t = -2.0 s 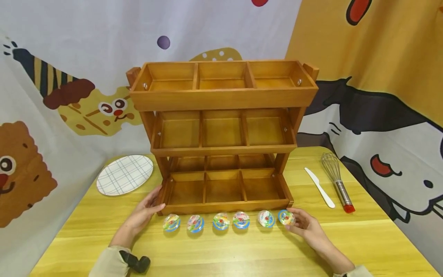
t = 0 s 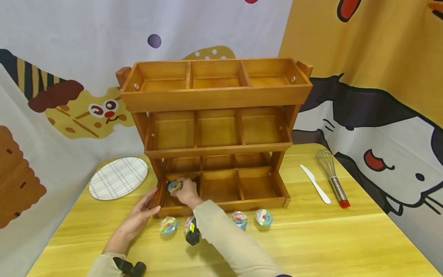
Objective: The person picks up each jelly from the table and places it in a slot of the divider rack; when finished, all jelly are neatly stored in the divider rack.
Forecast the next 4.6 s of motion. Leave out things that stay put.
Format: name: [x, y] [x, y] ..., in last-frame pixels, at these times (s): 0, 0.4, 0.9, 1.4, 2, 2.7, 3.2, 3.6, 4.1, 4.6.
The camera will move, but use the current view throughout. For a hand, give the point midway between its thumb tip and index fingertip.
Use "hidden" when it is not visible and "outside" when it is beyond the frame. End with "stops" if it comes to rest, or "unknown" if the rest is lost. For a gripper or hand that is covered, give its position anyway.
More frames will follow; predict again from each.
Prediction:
white-lidded jelly cup: [263, 218] [263, 218] [263, 217] [264, 217] [264, 218] [257, 199] [189, 191] [182, 197] stops
right hand: [173, 188] [168, 190] [237, 219] [262, 219] [263, 219] [254, 198] [188, 194] [184, 199] [184, 196] [229, 202]

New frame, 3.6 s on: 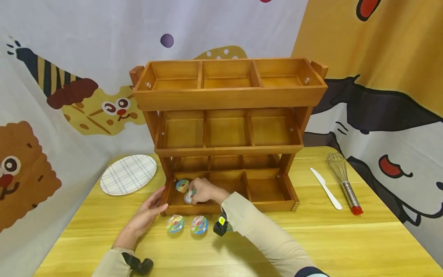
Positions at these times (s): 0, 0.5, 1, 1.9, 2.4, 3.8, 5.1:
pink-lidded jelly cup: [247, 222] [247, 222] [247, 222] [246, 222] [247, 223] [219, 183] [221, 183]
right hand: [191, 198] [191, 195] [237, 203] [245, 225] [246, 226] [218, 183] [229, 218]

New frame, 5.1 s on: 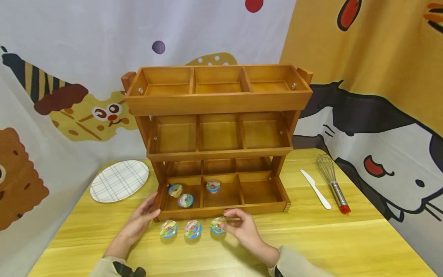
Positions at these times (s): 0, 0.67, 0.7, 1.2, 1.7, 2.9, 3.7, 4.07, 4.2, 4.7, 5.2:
yellow-green lidded jelly cup: [218, 226] [218, 227] [218, 227] [221, 218] [221, 199] [226, 198] stops
pink-lidded jelly cup: [193, 229] [193, 229] [193, 229] [193, 229] [193, 229] [194, 229] [195, 230] [221, 236] [236, 219] [256, 183] [246, 182]
right hand: [222, 221] [216, 228] [216, 228] [220, 218] [219, 198] [195, 228] [189, 236] [217, 239] [231, 222] [253, 185] [244, 184]

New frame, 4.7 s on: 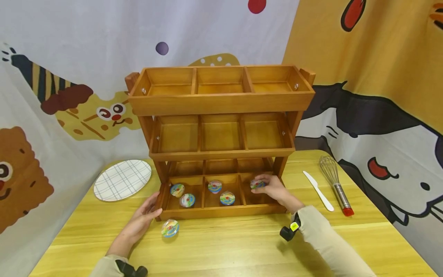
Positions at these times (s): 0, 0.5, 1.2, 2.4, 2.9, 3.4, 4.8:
pink-lidded jelly cup: [258, 184] [248, 183] hidden [249, 184] stops
yellow-green lidded jelly cup: [170, 229] [170, 229] [170, 229] [171, 228] [183, 234] [252, 202] [264, 193]
right hand: [254, 185] [246, 185] [234, 183] [164, 230] [179, 235] [248, 206] [263, 193]

